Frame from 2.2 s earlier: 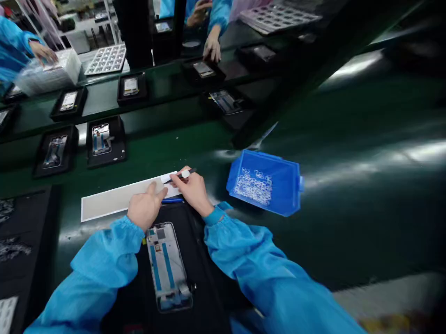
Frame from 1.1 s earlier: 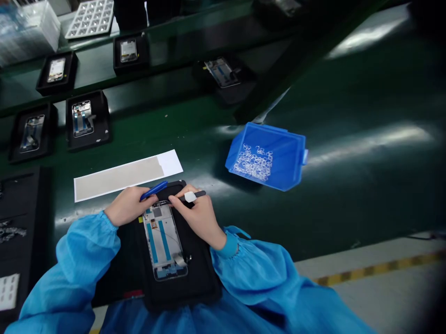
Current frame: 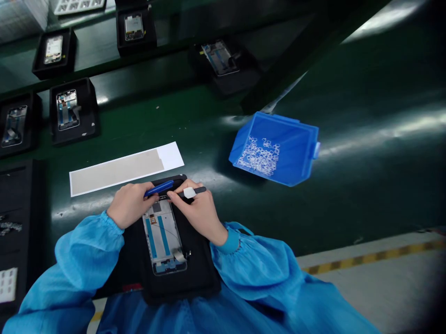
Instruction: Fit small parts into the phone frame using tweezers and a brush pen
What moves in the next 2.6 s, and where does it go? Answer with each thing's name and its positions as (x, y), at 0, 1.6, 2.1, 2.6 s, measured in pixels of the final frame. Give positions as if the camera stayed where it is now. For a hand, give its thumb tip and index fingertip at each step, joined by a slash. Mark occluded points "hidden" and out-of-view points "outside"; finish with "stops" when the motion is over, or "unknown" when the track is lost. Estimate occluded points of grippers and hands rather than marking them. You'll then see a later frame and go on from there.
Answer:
black tweezers with white wrap: (187, 193) (189, 193) (205, 196) (256, 185)
blue brush pen: (158, 189) (159, 188) (123, 204) (70, 227)
black tray with phone frame: (167, 238) (167, 238) (170, 243) (136, 199)
right hand: (169, 191)/(175, 198) (173, 193)/(177, 198) (189, 189)/(182, 188) (237, 172)/(227, 168)

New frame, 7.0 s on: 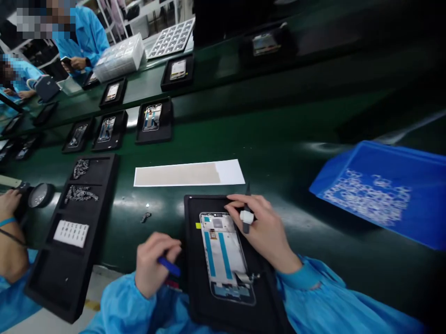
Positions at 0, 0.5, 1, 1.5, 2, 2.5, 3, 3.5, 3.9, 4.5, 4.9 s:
black tweezers with white wrap: (246, 216) (219, 217) (180, 211) (189, 211) (187, 213) (196, 209) (204, 205) (205, 205) (206, 207) (219, 199) (220, 207)
blue brush pen: (167, 265) (143, 219) (166, 238) (162, 234) (168, 234) (169, 230) (161, 215) (160, 212) (163, 213) (168, 217) (131, 227)
small black flex part: (146, 217) (152, 216) (158, 215) (165, 215) (167, 215) (171, 213) (152, 205) stops
left hand: (176, 246)/(179, 245) (149, 216)/(148, 213) (159, 220)/(163, 214) (160, 218)/(161, 214) (164, 218)/(166, 213) (165, 214)/(167, 209) (172, 212)/(172, 199) (178, 212)/(178, 212) (178, 210)/(179, 211) (171, 213)/(175, 210) (146, 212)/(161, 213)
right hand: (229, 205)/(227, 198) (200, 214)/(194, 205) (163, 219)/(164, 205) (172, 214)/(171, 203) (171, 216)/(171, 204) (177, 212)/(180, 200) (184, 208)/(188, 195) (186, 207)/(190, 194) (187, 206)/(191, 194) (199, 200)/(204, 189) (198, 208)/(201, 195)

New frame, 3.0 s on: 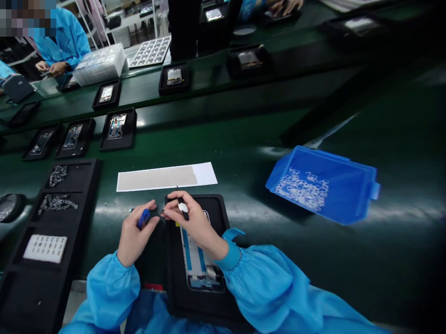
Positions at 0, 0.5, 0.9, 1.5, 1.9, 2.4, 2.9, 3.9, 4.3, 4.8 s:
black tweezers with white wrap: (182, 206) (184, 206) (184, 207) (195, 200) (196, 207) (195, 211) (200, 210) (205, 212) (204, 212) (212, 211)
blue brush pen: (144, 219) (142, 216) (146, 217) (151, 221) (113, 233) (142, 250) (138, 210) (142, 230) (142, 230) (144, 216)
left hand: (154, 215)/(154, 203) (159, 214)/(160, 215) (160, 213)/(161, 214) (153, 217)/(157, 213) (127, 217)/(143, 216) (159, 230)/(165, 232) (147, 206)/(148, 205) (157, 221)/(157, 222) (157, 221)/(156, 221) (156, 214)/(146, 211)
right hand: (165, 210)/(168, 198) (167, 209)/(170, 197) (167, 208)/(171, 196) (178, 201)/(182, 191) (177, 209)/(179, 197) (174, 214)/(176, 201) (177, 213)/(183, 199) (183, 209)/(188, 198) (183, 210)/(188, 198) (195, 210)/(200, 198)

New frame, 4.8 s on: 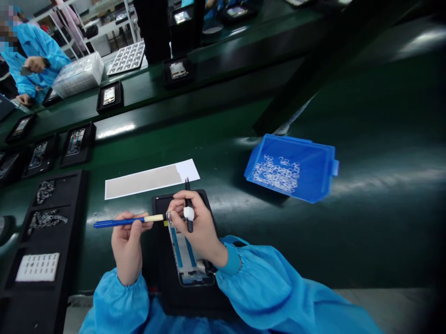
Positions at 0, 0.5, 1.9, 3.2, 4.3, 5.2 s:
black tweezers with white wrap: (189, 209) (293, 175) (202, 207) (201, 209) (214, 209) (208, 216)
blue brush pen: (128, 222) (131, 224) (170, 212) (187, 232) (182, 255) (182, 254)
left hand: (138, 219)/(131, 216) (148, 221)/(137, 216) (182, 215)/(178, 206) (175, 224)/(182, 218) (168, 236)/(179, 230) (168, 237)/(179, 231)
right hand: (173, 210)/(177, 197) (269, 176)/(267, 163) (204, 211)/(190, 202) (202, 213)/(189, 203) (195, 210)/(199, 212) (193, 214)/(197, 217)

